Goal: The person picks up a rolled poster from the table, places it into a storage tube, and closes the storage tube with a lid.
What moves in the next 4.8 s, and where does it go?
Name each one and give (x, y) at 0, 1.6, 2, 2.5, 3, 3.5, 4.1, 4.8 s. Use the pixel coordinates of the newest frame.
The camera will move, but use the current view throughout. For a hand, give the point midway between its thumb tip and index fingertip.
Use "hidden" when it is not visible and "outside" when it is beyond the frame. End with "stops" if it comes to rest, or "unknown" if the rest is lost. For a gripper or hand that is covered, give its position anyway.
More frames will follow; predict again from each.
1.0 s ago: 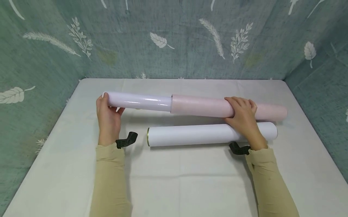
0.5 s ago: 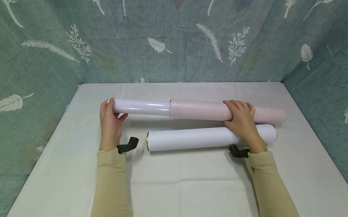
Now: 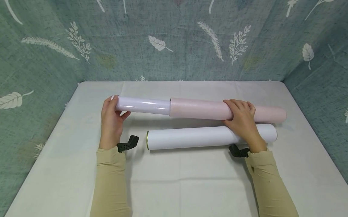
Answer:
rolled glossy white poster: (144, 105) (147, 109) (147, 108) (149, 107) (150, 107) (149, 106) (149, 107) (152, 108)
left hand: (113, 97) (121, 99) (120, 99) (124, 100) (125, 99) (124, 100) (125, 101) (130, 103)

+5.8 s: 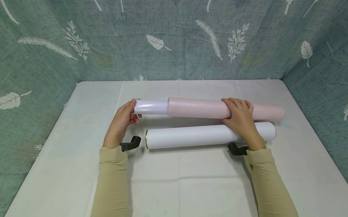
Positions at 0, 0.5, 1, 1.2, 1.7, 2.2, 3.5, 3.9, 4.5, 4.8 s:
left hand: (132, 104) (132, 104) (133, 102) (135, 103) (135, 104) (135, 104) (139, 106) (140, 106) (143, 107) (143, 106)

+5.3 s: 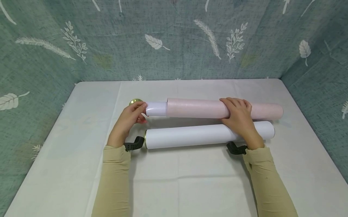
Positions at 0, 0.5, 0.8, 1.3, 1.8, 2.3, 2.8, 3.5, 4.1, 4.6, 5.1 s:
rolled glossy white poster: (157, 109) (158, 108) (159, 107) (160, 108) (162, 109) (164, 109) hidden hidden hidden hidden hidden
round gold lid: (136, 103) (136, 103) (136, 103) (136, 103) (136, 103) (136, 103) (136, 103) (136, 103) (136, 103) (136, 104) (137, 112)
left hand: (141, 105) (143, 106) (145, 107) (148, 113) (151, 114) (154, 114) (158, 115) (151, 112) (131, 108) (132, 111) (133, 119)

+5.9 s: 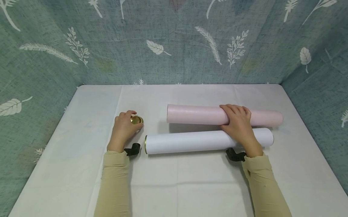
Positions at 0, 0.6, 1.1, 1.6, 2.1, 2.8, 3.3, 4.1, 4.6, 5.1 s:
round gold lid: (136, 121) (135, 123) (134, 121) (132, 123) (132, 113) (137, 109) (146, 111) (161, 115) stops
left hand: (133, 119) (132, 122) (131, 119) (128, 117) (126, 115) (131, 111) (139, 115) (153, 118) (155, 118) (157, 113)

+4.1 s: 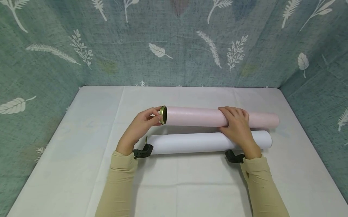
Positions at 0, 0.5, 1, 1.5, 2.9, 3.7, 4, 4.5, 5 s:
pink storage tube: (222, 118) (222, 118) (222, 118) (222, 118) (220, 119) (220, 119) (219, 118) (202, 111) (195, 110)
round gold lid: (163, 115) (163, 115) (165, 116) (165, 117) (164, 119) (164, 118) (163, 117) (148, 112) (140, 111)
left hand: (154, 118) (156, 119) (159, 114) (160, 113) (162, 118) (161, 116) (161, 115) (142, 107) (136, 110)

